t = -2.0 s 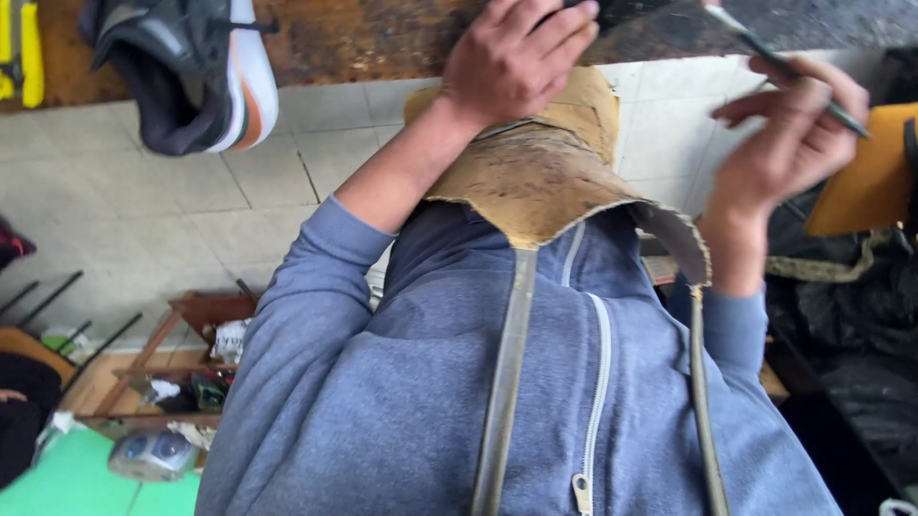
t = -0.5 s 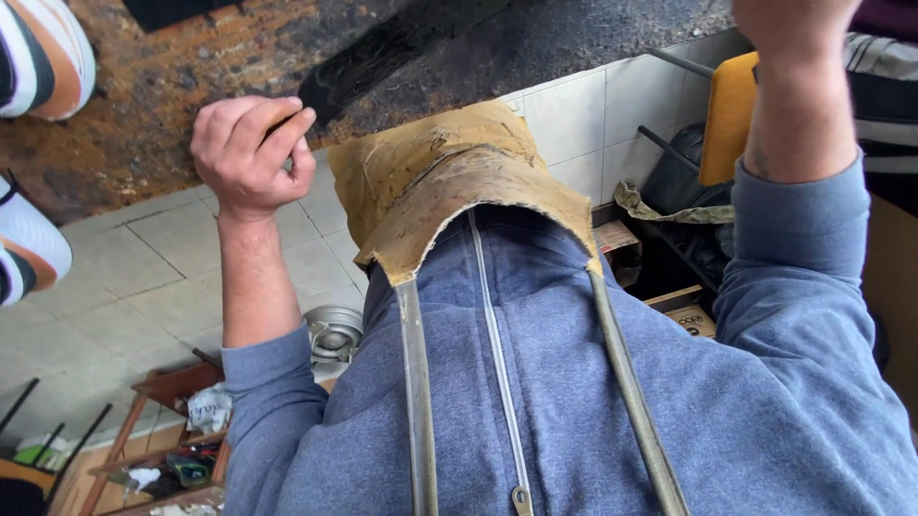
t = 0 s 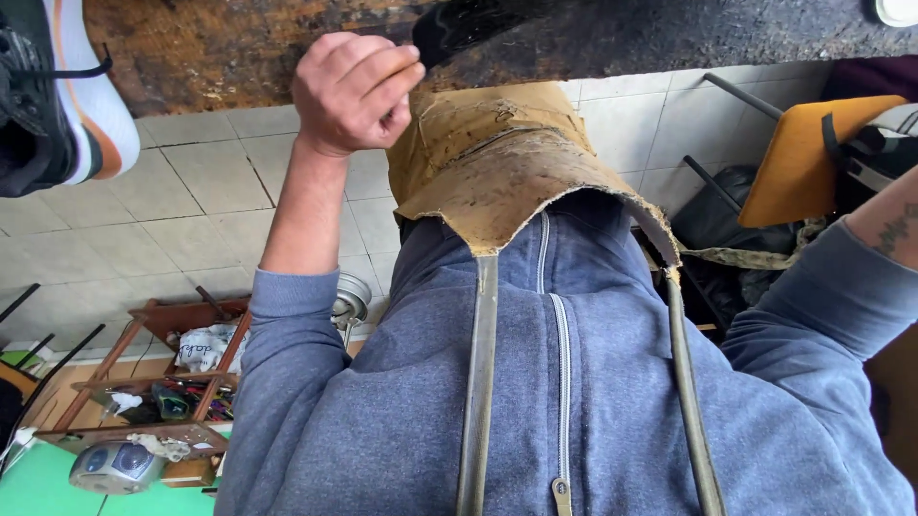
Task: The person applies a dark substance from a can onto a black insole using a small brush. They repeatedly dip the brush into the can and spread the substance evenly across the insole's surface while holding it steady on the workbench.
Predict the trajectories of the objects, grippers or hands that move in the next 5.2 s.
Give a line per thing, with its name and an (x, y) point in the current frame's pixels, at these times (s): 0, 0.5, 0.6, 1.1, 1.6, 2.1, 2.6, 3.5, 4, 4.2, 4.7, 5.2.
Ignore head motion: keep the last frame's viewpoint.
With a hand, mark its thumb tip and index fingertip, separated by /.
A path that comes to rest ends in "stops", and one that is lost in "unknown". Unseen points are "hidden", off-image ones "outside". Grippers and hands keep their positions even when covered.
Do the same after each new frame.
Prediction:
small brush with dark green handle: hidden (648, 133) (536, 116) (480, 81) (472, 77) (479, 76) (452, 80) (454, 81) (449, 79) (455, 77) (453, 86) (459, 83)
left hand: (402, 87)/(419, 66) (393, 90)/(412, 72) (396, 93)/(414, 73) (394, 87)/(410, 69) (389, 80)/(402, 69) (386, 88)/(402, 74) (388, 88)/(397, 77) (383, 93)/(398, 74) (385, 84)/(392, 76) (391, 85)/(393, 78) (390, 84)/(390, 78) (390, 90)/(397, 75)

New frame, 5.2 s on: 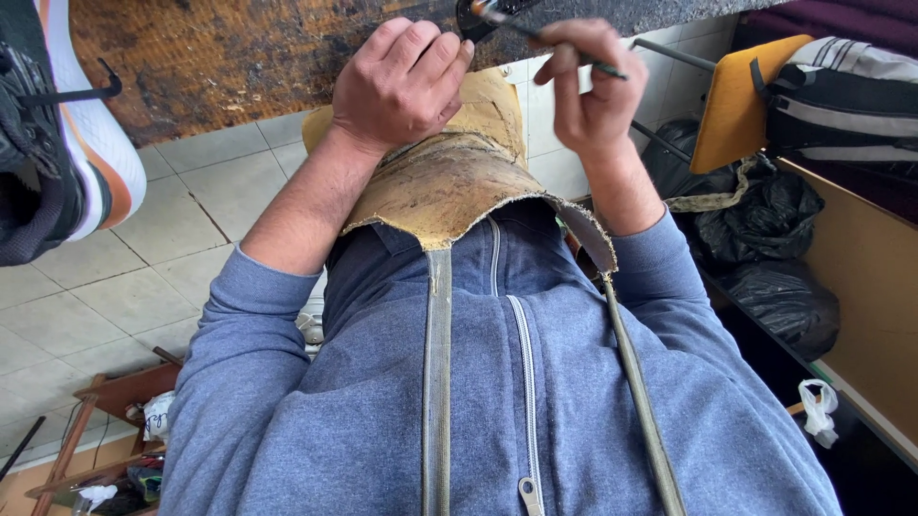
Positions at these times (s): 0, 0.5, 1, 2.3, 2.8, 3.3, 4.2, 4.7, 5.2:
small brush with dark green handle: (549, 40) (561, 26) (586, 43) hidden hidden hidden (576, 62) (547, 73) (544, 75)
left hand: (465, 60)/(465, 44) (462, 57)/(462, 46) (466, 50)/(464, 46) (449, 38)/(491, 34) (471, 28)/(496, 29) (475, 29)/(483, 27) (461, 53)/(472, 40) (457, 59)/(469, 42) (467, 53)/(467, 48)
right hand: (565, 42)/(548, 33) (568, 29)/(550, 21) (591, 50)/(577, 36) unknown

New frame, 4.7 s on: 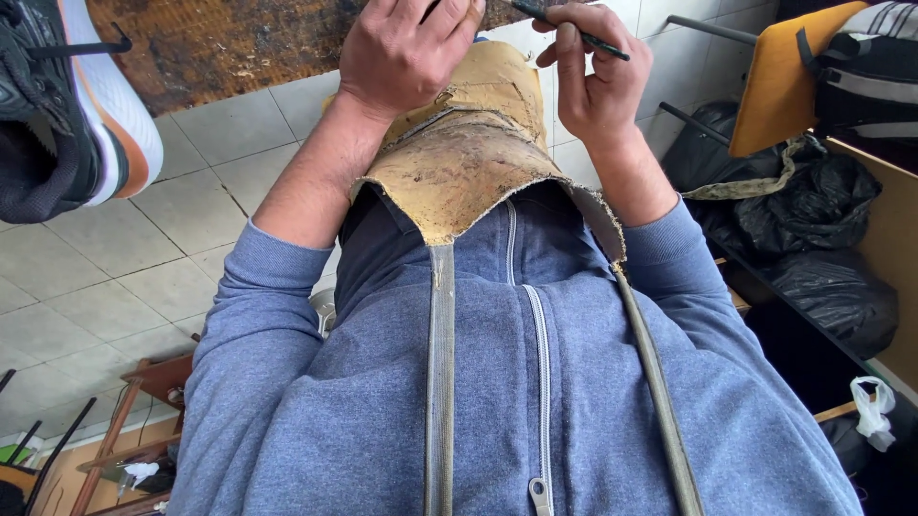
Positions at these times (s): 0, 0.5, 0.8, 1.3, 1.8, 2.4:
small brush with dark green handle: (559, 24) (556, 28) (557, 35) (585, 25) (551, 20) (541, 16)

